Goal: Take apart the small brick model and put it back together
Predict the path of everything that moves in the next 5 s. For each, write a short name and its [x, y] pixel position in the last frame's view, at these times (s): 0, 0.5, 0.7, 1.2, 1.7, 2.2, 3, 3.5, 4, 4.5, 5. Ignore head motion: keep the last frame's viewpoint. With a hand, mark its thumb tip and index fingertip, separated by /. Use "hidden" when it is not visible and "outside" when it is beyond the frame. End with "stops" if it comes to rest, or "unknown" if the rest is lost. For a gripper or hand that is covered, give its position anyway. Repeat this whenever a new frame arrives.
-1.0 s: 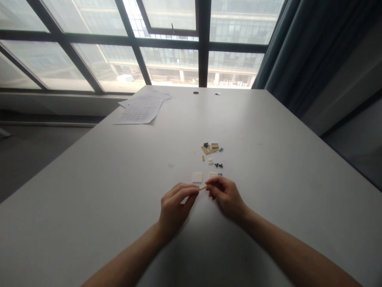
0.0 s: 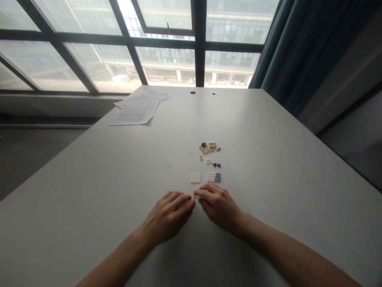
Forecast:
long narrow tan plate: [210, 151] [210, 151] hidden hidden hidden [209, 150] [198, 192] [199, 195] [198, 192] [206, 193] [201, 194]
left hand: [191, 209]/[198, 204] [191, 207]/[198, 205] [190, 208]/[198, 204] [191, 209]/[199, 203] [191, 209]/[198, 203] [192, 209]/[198, 204] [196, 195]/[197, 185] [196, 198]/[199, 197] [192, 195]/[195, 196] [190, 198]/[193, 193] [193, 203]/[195, 200]
right hand: [201, 199]/[193, 196] [215, 156]/[212, 147] [210, 151]/[208, 142] [207, 153]/[206, 146] [209, 149]/[206, 146] [209, 150]/[208, 150] [204, 191]/[203, 191] [201, 198]/[203, 198] [207, 197]/[206, 199] [207, 203]/[205, 208] [204, 207]/[202, 212]

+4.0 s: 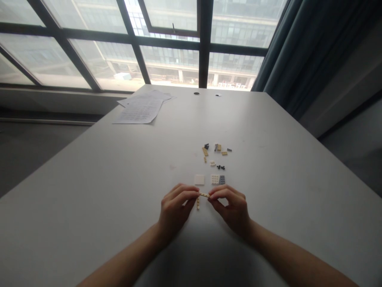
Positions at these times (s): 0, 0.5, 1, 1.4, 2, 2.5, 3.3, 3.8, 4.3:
long wide tan plate: [205, 152] [205, 152] [205, 152] [205, 152] [205, 152] [205, 152] [205, 152] [203, 152] [198, 162]
left hand: [197, 197]/[200, 198] [195, 200]/[197, 195] [197, 205]/[199, 202] [197, 205]/[199, 203] [197, 204]/[199, 202] [197, 204]/[199, 201] [194, 198]/[197, 197] [193, 196]/[196, 196] [192, 194]/[193, 182]
right hand: [212, 200]/[211, 202] [211, 206]/[209, 210] [208, 210]/[206, 214] [206, 204]/[204, 206] [203, 203]/[200, 204] [203, 203]/[200, 203] [208, 160]/[208, 160] [207, 153]/[205, 151] [202, 165]/[200, 164]

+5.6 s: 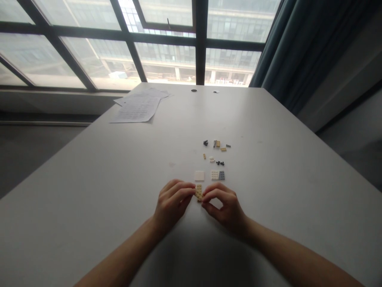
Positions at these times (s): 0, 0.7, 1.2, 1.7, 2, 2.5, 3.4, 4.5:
left hand: [192, 194]/[196, 194] [191, 193]/[193, 192] [189, 188]/[192, 188] [191, 187]/[193, 186] [197, 199]/[196, 184] stops
right hand: [204, 205]/[204, 204] [200, 208]/[199, 206] [203, 203]/[197, 202] [202, 203]/[197, 202] [203, 201]/[197, 200] [203, 199]/[200, 200] [203, 200]/[200, 200] [204, 200]/[200, 196]

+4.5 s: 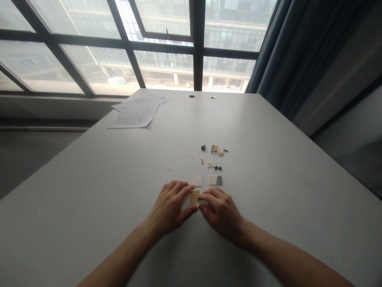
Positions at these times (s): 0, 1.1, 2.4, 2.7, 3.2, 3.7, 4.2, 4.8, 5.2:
short narrow tan plate: [202, 162] hidden [198, 202] [197, 202] [197, 202] [198, 202] [201, 202] [208, 198] [208, 198]
left hand: [196, 206]/[196, 188] [192, 198]/[192, 189] [193, 203]/[194, 203] [194, 204]/[193, 207] [195, 205]/[194, 208] [196, 206]/[194, 206] [196, 204]/[198, 202] [196, 204]/[197, 205] [201, 211]/[204, 203]
right hand: [202, 205]/[198, 202] [198, 163]/[199, 162] [200, 202]/[200, 203] [198, 205]/[199, 205] [200, 204]/[200, 204] [200, 206]/[200, 205] [206, 204]/[204, 206] [212, 199]/[215, 205] [208, 202]/[211, 204]

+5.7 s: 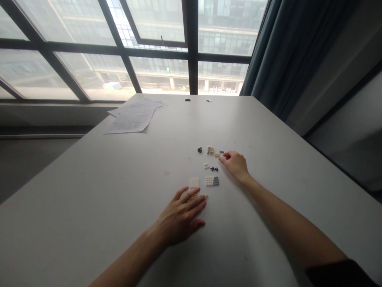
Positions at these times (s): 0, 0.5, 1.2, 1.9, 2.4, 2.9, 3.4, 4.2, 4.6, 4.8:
short wide tan plate: [217, 155] [217, 156] [216, 196] [211, 198] stops
left hand: [204, 221]/[208, 205] [206, 225]/[209, 208] [202, 215]/[206, 207] [204, 218]/[209, 206] [204, 218]/[208, 205] [204, 219]/[209, 205] [202, 218]/[208, 205] [198, 174]/[200, 168] [199, 153]/[206, 150] [199, 154]/[204, 156]
right hand: [221, 158]/[223, 158] [218, 157]/[219, 157] [220, 196]/[221, 201] [214, 200]/[211, 198] [213, 201]/[210, 199] [211, 201]/[208, 198] [212, 201]/[208, 195] [222, 192]/[219, 191] stops

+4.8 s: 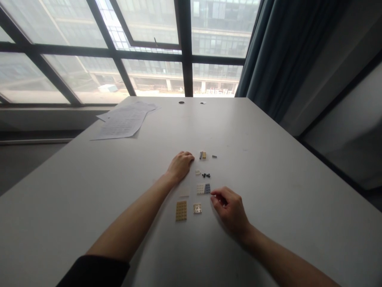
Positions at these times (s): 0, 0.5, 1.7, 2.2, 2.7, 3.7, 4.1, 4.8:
bunch of small dark gray bricks: [190, 163] [189, 169] [213, 196] [218, 185] [218, 189] [218, 187] [218, 187] hidden
small gray brick: hidden hidden [189, 169] [189, 169] [189, 169] [189, 168] [187, 168] [212, 192]
left hand: [191, 160]/[196, 162] [190, 170]/[190, 170] [210, 203]/[213, 198] [216, 185]/[217, 185] [216, 187]/[217, 189] [186, 170]/[190, 166] [185, 169]/[187, 168] [210, 195]/[209, 196]
right hand: [215, 198]/[212, 197] [215, 198]/[211, 196] [215, 201]/[214, 202] [219, 188]/[218, 187] [220, 189]/[219, 191] [220, 188]/[216, 186] [221, 188]/[218, 184] [215, 195]/[211, 190]

